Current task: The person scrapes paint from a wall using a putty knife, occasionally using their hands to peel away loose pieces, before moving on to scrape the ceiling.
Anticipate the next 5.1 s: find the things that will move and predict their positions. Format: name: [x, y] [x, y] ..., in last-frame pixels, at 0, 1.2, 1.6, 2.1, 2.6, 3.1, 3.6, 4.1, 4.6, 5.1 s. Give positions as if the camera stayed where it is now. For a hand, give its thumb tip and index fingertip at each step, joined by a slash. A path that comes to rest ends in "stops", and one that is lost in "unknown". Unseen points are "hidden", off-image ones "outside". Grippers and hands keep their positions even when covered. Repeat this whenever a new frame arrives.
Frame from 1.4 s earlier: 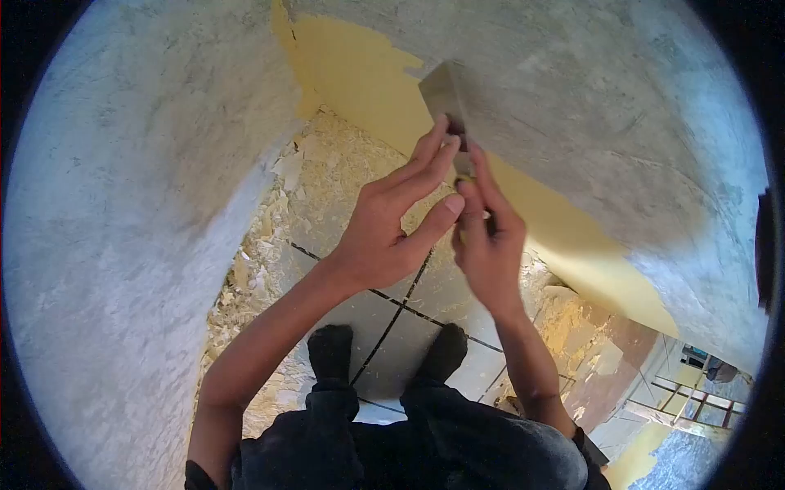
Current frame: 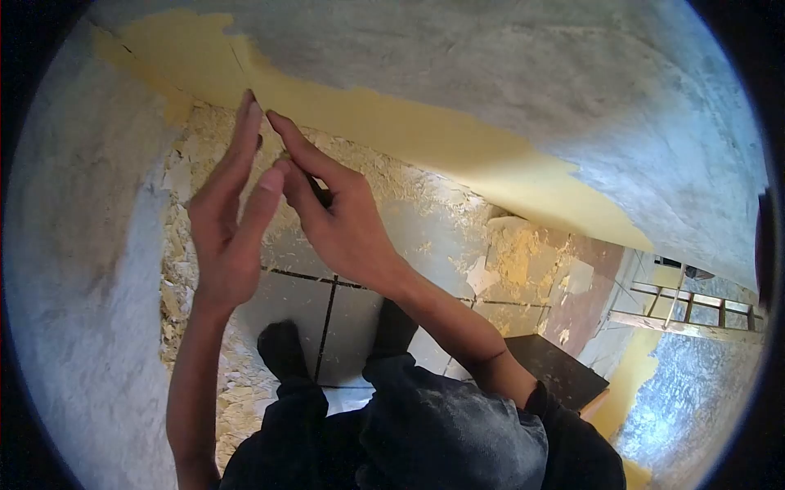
putty knife with black and yellow handle: [277, 145] [320, 127] [333, 131] [306, 143] [223, 187] [214, 194] [216, 197] [217, 201] stops
left hand: [272, 174]/[255, 104] [324, 164]/[301, 88] [335, 172]/[321, 88] [312, 162]/[274, 89] [154, 138]/[220, 108] [148, 147]/[214, 115] [150, 148]/[215, 118] [152, 151]/[218, 122] stops
right hand: [281, 172]/[278, 122] [336, 165]/[330, 110] [340, 162]/[333, 107] [321, 184]/[316, 123] [318, 197]/[310, 182] outside/[498, 467] unknown

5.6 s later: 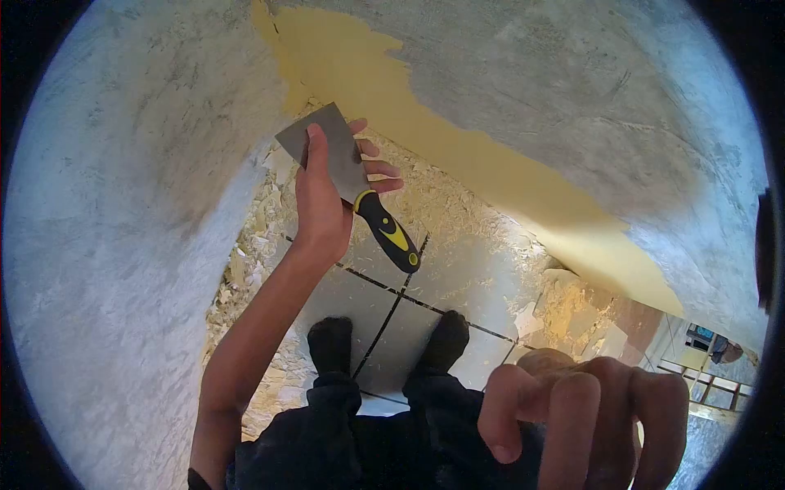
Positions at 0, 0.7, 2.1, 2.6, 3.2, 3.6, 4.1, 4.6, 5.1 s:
putty knife with black and yellow handle: [351, 189] [381, 167] [434, 128] [448, 137] [441, 134] [456, 145] [447, 139] [437, 127] [436, 120]
left hand: [310, 122]/[365, 124] [334, 108]/[386, 106] [455, 159]/[428, 102] [466, 167]/[443, 107] [454, 155]/[432, 98] [455, 160]/[426, 94] [452, 165]/[429, 93] [457, 158]/[425, 87] [450, 157]/[422, 81]
right hand: [628, 484]/outside [411, 225]/[439, 168] [448, 162]/[444, 131] [461, 168]/[459, 139] [454, 166]/[454, 131] [453, 175]/[452, 139] [457, 179]/[454, 142] [447, 162]/[444, 125] [452, 160]/[448, 126]

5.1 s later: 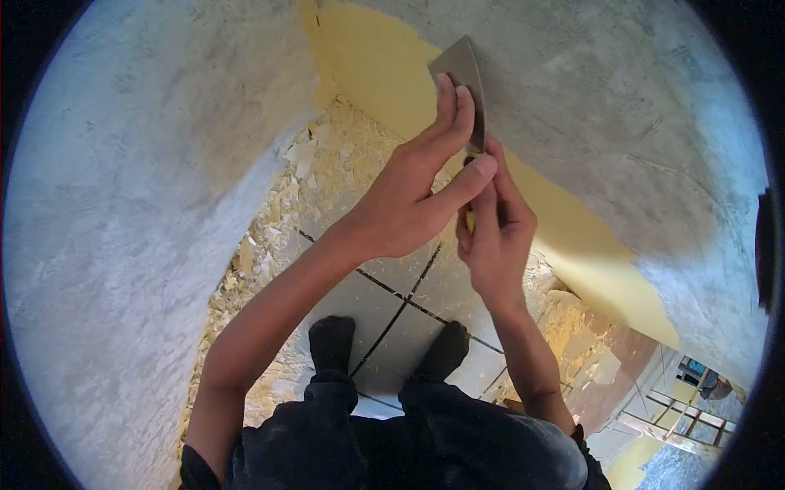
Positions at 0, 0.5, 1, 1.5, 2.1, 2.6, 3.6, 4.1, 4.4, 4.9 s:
putty knife with black and yellow handle: [473, 142] [478, 136] [490, 151] [473, 142] [480, 143] [479, 147] [449, 175] [430, 197] [439, 223] [470, 238]
left hand: [485, 181]/[464, 102] [488, 164]/[467, 81] [488, 171]/[468, 82] [485, 165]/[458, 79] unknown
right hand: [483, 183]/[482, 148] [479, 171]/[479, 135] [488, 190]/[489, 149] [472, 187]/[476, 146] [473, 178]/[478, 138] [471, 192]/[477, 151] [447, 208]/[455, 177] [431, 238]/[434, 201] [448, 257]/[444, 224] [533, 296]/[491, 231]

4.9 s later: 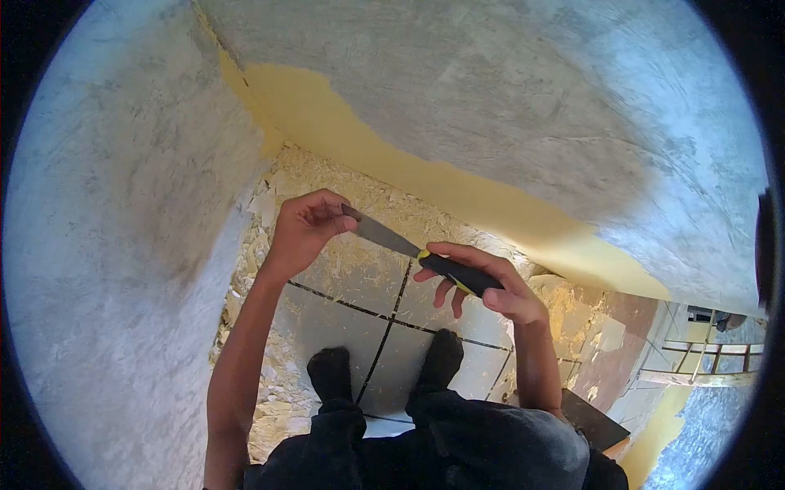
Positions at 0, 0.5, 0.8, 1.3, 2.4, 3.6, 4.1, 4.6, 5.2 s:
putty knife with black and yellow handle: [420, 254] [358, 229] [301, 237] [355, 185] [386, 196] [384, 189] [397, 185] [430, 206] [451, 220]
left hand: [354, 225]/[352, 210] [385, 241]/[386, 218] [388, 226]/[394, 212] [333, 175]/[332, 144] unknown
right hand: [484, 296]/[436, 243] [343, 252]/[345, 229] [259, 272]/[274, 243] [254, 222]/[266, 201] [284, 245]/[302, 235] [298, 232]/[298, 216] [321, 220]/[319, 216] [345, 251]/[345, 241] [369, 264]/[378, 250]

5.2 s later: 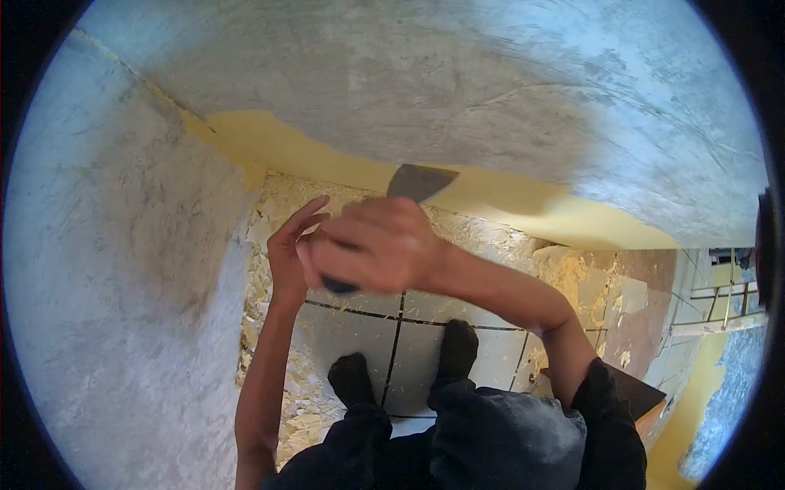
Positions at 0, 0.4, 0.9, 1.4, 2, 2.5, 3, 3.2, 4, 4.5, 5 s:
putty knife with black and yellow handle: [392, 213] [528, 230] [640, 252] [652, 242] [633, 244] [642, 255] [628, 245] [626, 255] [604, 248] [590, 253] [578, 270]
left hand: [323, 225]/[320, 202] [349, 223]/[345, 198] [416, 231]/[416, 203] [393, 232]/[390, 205] [392, 233]/[390, 205] [382, 234]/[380, 207] unknown
right hand: [326, 268]/[328, 254] [467, 232]/[478, 249] [631, 229]/[630, 248] [688, 329]/[667, 302] [659, 325]/[631, 305] [659, 365]/[641, 329] [640, 349]/[629, 328] [627, 363]/[622, 328] [591, 337]/[593, 333] [573, 337]/[575, 336] [553, 351]/[562, 347]

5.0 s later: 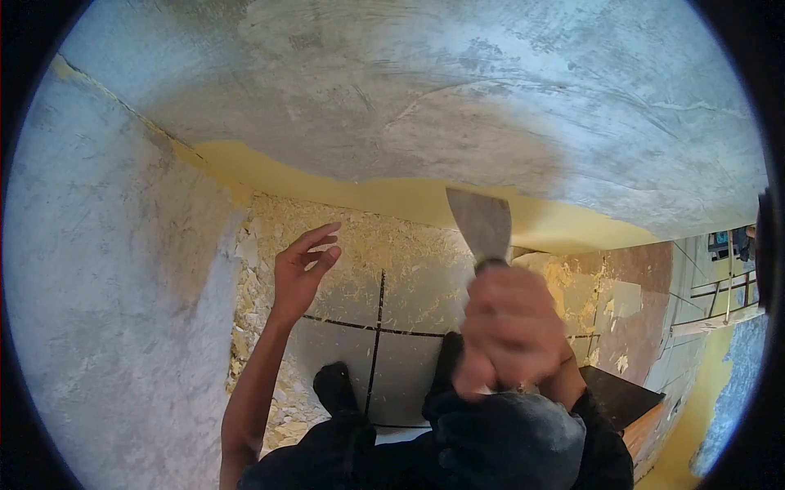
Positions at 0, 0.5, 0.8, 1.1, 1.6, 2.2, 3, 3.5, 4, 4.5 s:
putty knife with black and yellow handle: [491, 261] [457, 276] [433, 261] [405, 222] [385, 238] [357, 221] [345, 221] [345, 244] [348, 245] [342, 241]
left hand: [337, 251]/[335, 225] [335, 253]/[334, 228] [332, 249]/[331, 225] [330, 250]/[328, 225] [326, 249]/[326, 225] [324, 250]/[322, 226] [316, 248]/[322, 234] [323, 250]/[324, 228] [317, 247]/[323, 227] [321, 267]/[321, 234]
right hand: [463, 341]/[482, 340] [424, 366]/[444, 359] [379, 301]/[404, 304] [360, 290]/[386, 294] [329, 298]/[361, 304] [296, 284]/[311, 280] [287, 280]/[299, 280] [300, 312]/[295, 305] [299, 307]/[299, 305] [287, 272]/[305, 274]

